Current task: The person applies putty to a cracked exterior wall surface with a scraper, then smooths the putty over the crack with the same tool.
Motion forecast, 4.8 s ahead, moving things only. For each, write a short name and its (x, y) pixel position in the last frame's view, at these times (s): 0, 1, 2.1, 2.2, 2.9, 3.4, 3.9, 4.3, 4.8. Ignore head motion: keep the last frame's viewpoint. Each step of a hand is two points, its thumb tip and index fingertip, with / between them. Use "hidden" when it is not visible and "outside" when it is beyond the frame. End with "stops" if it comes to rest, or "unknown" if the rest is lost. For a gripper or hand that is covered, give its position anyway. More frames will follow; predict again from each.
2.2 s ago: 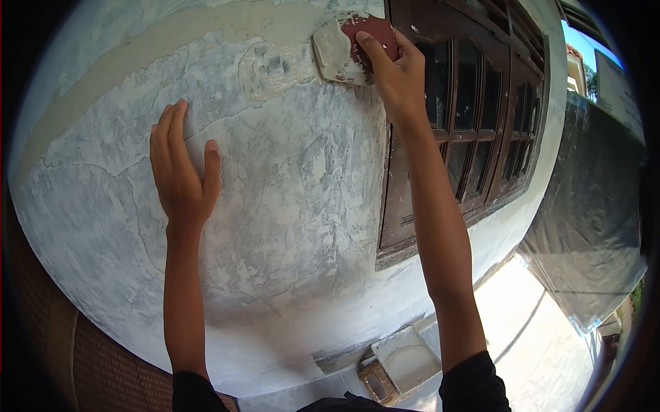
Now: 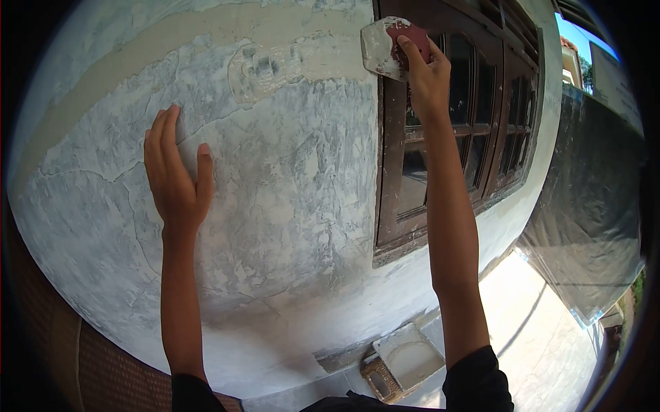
red putty scraper: (394, 47) (392, 40) (282, 51) (266, 55) (265, 70) (271, 59) (306, 49) (347, 60) (341, 59)
right hand: (401, 37)/(400, 33) (395, 28)/(395, 23) (287, 35)/(295, 30) (267, 39)/(276, 34) (270, 55)/(279, 48) (279, 42)/(286, 36) (312, 34)/(316, 28) (349, 45)/(352, 43) (345, 46)/(347, 42)

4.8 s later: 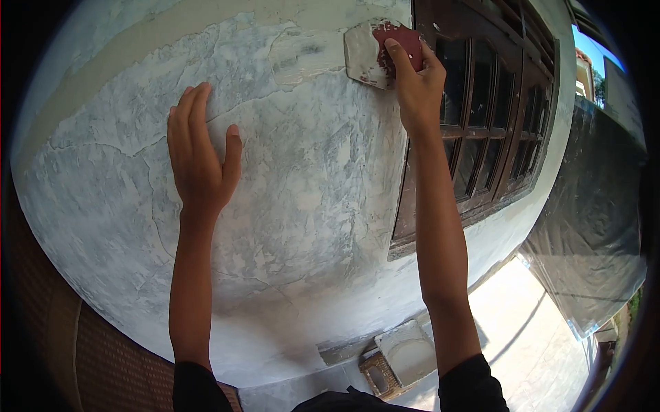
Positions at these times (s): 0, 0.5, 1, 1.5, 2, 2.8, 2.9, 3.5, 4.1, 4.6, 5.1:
red putty scraper: (382, 54) (386, 52) (388, 55) (377, 62) (401, 64) (437, 66) (442, 62) (432, 49) (399, 38) (376, 40) (373, 47)
right hand: (388, 41)/(388, 38) (394, 40)/(395, 37) (397, 43)/(398, 38) (391, 50)/(393, 45) (415, 56)/(414, 50) (441, 56)/(440, 52) (446, 54)/(445, 49) (437, 39)/(435, 35) (406, 27)/(405, 24) (378, 26)/(378, 22) (377, 32)/(378, 31)

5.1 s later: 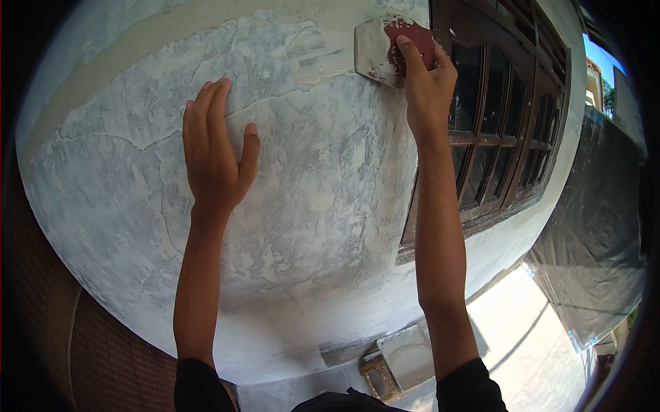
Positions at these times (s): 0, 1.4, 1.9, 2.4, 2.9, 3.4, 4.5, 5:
red putty scraper: (392, 50) (477, 285) (443, 341) (405, 361) (400, 361) (398, 357) (397, 349) (411, 346)
left hand: (246, 124)/(228, 81) (418, 271)/(428, 250) (412, 322)/(419, 310) (391, 352)/(394, 346) (385, 361)/(388, 353) (385, 361)/(388, 353) (382, 353)/(385, 344) (387, 347)/(390, 336)
right hand: (397, 36)/(397, 34) (485, 282)/(482, 279) (448, 337)/(449, 337) (406, 361)/(408, 361) (400, 362)/(403, 361) (398, 358)/(399, 358) (396, 347)/(394, 350) (415, 342)/(410, 340)

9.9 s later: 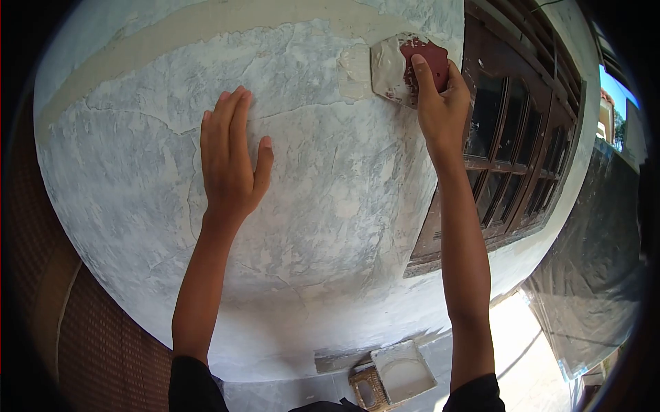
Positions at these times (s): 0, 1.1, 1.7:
red putty scraper: (408, 69) (432, 77) (436, 78)
right hand: (418, 57)/(420, 59) (445, 66)/(443, 67) (451, 69)/(449, 70)

